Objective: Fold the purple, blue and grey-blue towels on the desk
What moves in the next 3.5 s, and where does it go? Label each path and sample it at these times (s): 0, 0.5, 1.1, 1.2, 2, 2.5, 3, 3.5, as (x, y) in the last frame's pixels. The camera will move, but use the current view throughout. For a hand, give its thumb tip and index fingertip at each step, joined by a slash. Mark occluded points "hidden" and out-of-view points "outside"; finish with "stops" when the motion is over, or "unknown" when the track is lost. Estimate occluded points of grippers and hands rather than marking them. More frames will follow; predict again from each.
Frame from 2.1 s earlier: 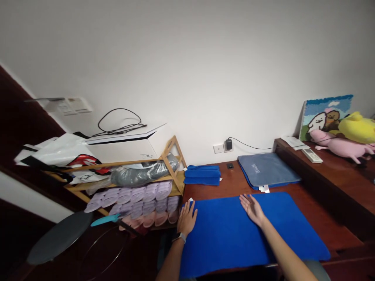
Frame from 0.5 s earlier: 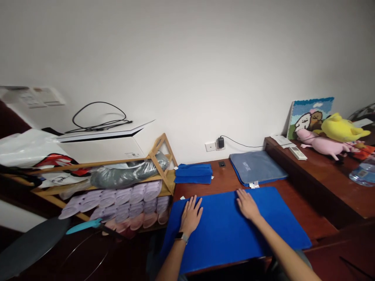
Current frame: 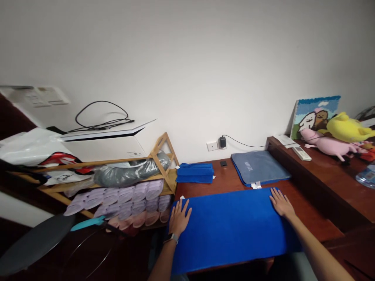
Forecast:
left hand: (190, 209)/(187, 201) (229, 198)/(228, 191) (173, 202)/(177, 200) (179, 203)/(181, 200) (183, 201)/(185, 196) (185, 208)/(185, 198) (186, 206)/(185, 197) (198, 206)/(197, 197)
right hand: (269, 197)/(270, 190) (228, 203)/(227, 193) (235, 200)/(235, 191) (237, 200)/(237, 191) (237, 200)/(237, 191) (221, 203)/(221, 192) (267, 196)/(268, 188) (236, 204)/(236, 194)

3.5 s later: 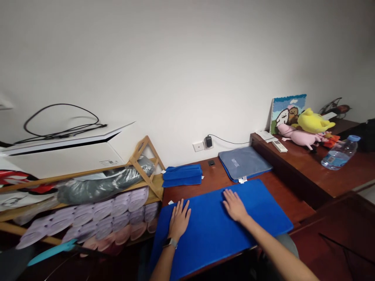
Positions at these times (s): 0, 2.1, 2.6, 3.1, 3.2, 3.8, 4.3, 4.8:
bunch of rolled blue and purple towels: hidden outside (321, 259) (260, 186) (224, 167) (180, 176) stops

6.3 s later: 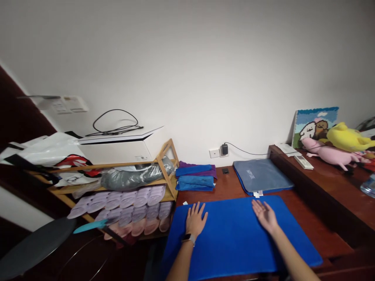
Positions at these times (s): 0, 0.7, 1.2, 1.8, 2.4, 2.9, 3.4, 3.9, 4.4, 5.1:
blue towel: (237, 236) (237, 236) (237, 236) (237, 236) (233, 238) (232, 230) (221, 237) (195, 246) (195, 244) (182, 241)
left hand: (207, 211)/(205, 202) (214, 210)/(214, 203) (212, 213)/(217, 208) (147, 249)/(155, 240) (262, 252)/(265, 246) (319, 255)/(326, 249) (276, 248)/(273, 243) (166, 274)/(167, 275) unknown
right hand: (262, 200)/(257, 199) (257, 202)/(252, 201) (256, 215)/(249, 208) (307, 225)/(302, 220) (280, 203)/(280, 201) unknown

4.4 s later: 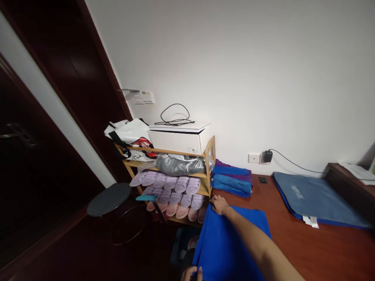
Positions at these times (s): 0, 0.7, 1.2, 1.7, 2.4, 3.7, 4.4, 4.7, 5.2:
blue towel: (230, 246) (231, 242) (300, 256) outside (284, 254) (279, 253) stops
right hand: (213, 208)/(209, 204) (242, 192)/(241, 193) (334, 221)/(322, 216) outside (281, 215)/(276, 209) (295, 230)/(288, 221) (305, 221)/(293, 213) (303, 220)/(292, 212) (302, 218)/(291, 211)

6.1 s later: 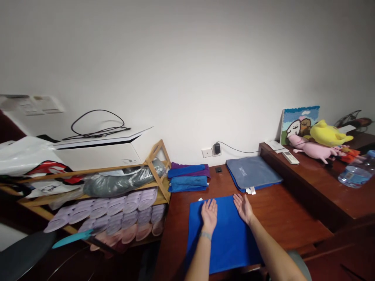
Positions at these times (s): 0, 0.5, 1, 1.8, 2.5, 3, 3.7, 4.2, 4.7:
left hand: (206, 202)/(210, 198) (209, 198)/(211, 192) (190, 202)/(194, 197) (205, 219)/(209, 212) (219, 229)/(221, 220) (180, 241)/(184, 229) (195, 225)/(200, 217) (223, 221)/(226, 214) (247, 233)/(253, 228)
right hand: (244, 194)/(238, 192) (243, 194)/(238, 192) (243, 194)/(238, 192) (248, 211)/(243, 207) (246, 222)/(239, 218) (258, 222)/(251, 216) (250, 219)/(243, 214) (253, 204)/(244, 199) (238, 188)/(234, 187)

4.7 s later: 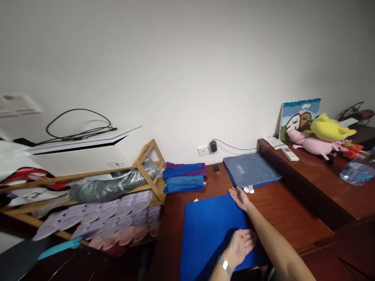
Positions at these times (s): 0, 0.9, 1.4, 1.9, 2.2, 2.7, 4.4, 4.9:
blue towel: (217, 234) (217, 234) (217, 234) (217, 234) (217, 234) (217, 234) (216, 238) (216, 270)
left hand: (245, 236)/(250, 229) (174, 209)/(174, 202) (214, 196)/(217, 193) (194, 207)/(197, 198) (217, 215)/(220, 208) (183, 226)/(188, 215) unknown
right hand: (235, 187)/(232, 186) (243, 200)/(239, 197) (243, 199)/(239, 197) (243, 200)/(239, 198) (243, 200)/(239, 197) (239, 203)/(235, 200) (267, 264)/(259, 251) (266, 216)/(258, 207)

